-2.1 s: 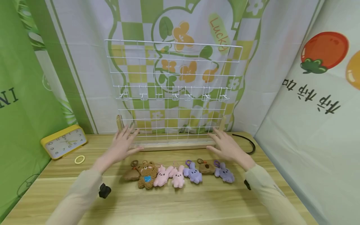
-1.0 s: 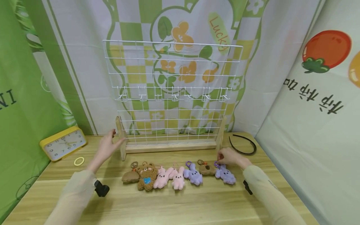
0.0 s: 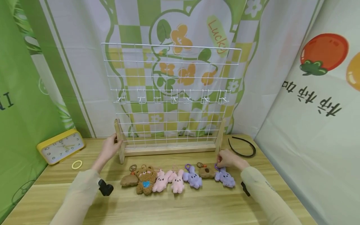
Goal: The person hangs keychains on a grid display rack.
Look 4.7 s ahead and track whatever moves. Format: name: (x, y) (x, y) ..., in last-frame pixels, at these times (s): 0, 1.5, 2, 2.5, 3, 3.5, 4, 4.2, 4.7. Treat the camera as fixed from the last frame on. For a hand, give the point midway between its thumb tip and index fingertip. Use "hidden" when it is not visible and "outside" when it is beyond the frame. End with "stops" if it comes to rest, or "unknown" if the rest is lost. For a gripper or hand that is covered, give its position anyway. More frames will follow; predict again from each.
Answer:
purple plush bunny keychain: (226, 178) (226, 178) (225, 178) (225, 180) (225, 176) (221, 147) (228, 123) (226, 121) (226, 118)
right hand: (220, 164) (218, 163) (219, 163) (222, 161) (225, 157) (225, 131) (232, 106) (232, 103) (231, 100)

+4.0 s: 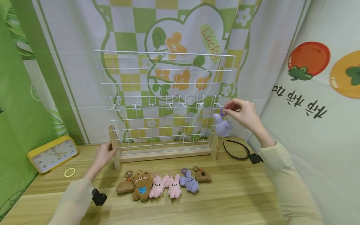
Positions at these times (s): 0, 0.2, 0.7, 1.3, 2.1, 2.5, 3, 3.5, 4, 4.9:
purple plush bunny keychain: (223, 126) (221, 124) (220, 121) (215, 122) stops
right hand: (226, 110) (226, 106) (225, 104) (224, 106) (208, 149) (199, 162) (198, 165) (198, 165) (198, 165) (202, 158)

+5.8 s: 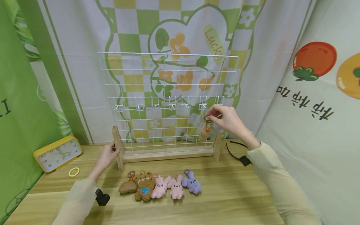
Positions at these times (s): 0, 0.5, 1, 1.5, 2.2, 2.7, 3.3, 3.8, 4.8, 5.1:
small brown plush keychain with orange bead: (204, 133) (204, 123) (204, 122) (203, 122) stops
right hand: (210, 117) (210, 106) (209, 106) (212, 107) (192, 160) (189, 166) (189, 170) (191, 168) (192, 168) (194, 164)

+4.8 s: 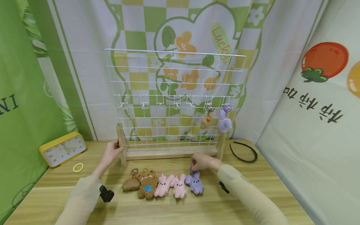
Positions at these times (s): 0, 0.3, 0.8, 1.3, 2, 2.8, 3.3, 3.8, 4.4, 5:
purple plush bunny keychain: (195, 184) (195, 181) (195, 153) (193, 128) (191, 122) stops
pink plush bunny keychain: (179, 187) (179, 187) (179, 187) (179, 187) (179, 187) (179, 187) (179, 187) (179, 187) (179, 188) (179, 178)
right hand: (195, 167) (197, 164) (198, 143) (197, 113) (195, 104) (196, 115) (184, 162) (182, 170) (182, 167) (184, 156)

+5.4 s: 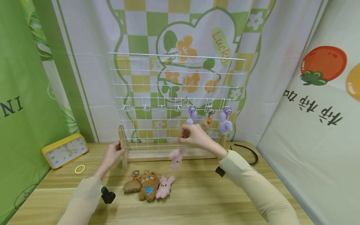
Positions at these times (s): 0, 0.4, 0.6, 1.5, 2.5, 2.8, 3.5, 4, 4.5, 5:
pink plush bunny keychain: (177, 157) (176, 134) (178, 129) stops
pink plush bunny keychain: (164, 188) (164, 188) (164, 188) (164, 188) (164, 188) (164, 188) (164, 183) (165, 167) (165, 132) (159, 121)
right hand: (183, 139) (183, 113) (184, 106) (184, 106) (167, 169) (167, 174) (168, 168) (170, 155) (170, 120) (164, 105)

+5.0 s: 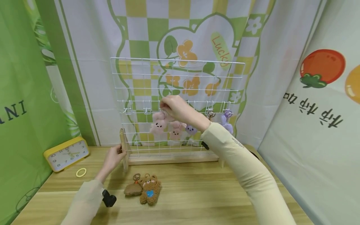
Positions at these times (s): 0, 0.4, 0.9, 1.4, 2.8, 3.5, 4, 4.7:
brown teddy bear keychain with blue patch: (150, 191) (150, 191) (150, 191) (150, 191) (150, 191) (150, 190) (149, 189) (155, 174)
right hand: (165, 108) (166, 107) (166, 108) (168, 115) (153, 173) (153, 173) (155, 169) (159, 154)

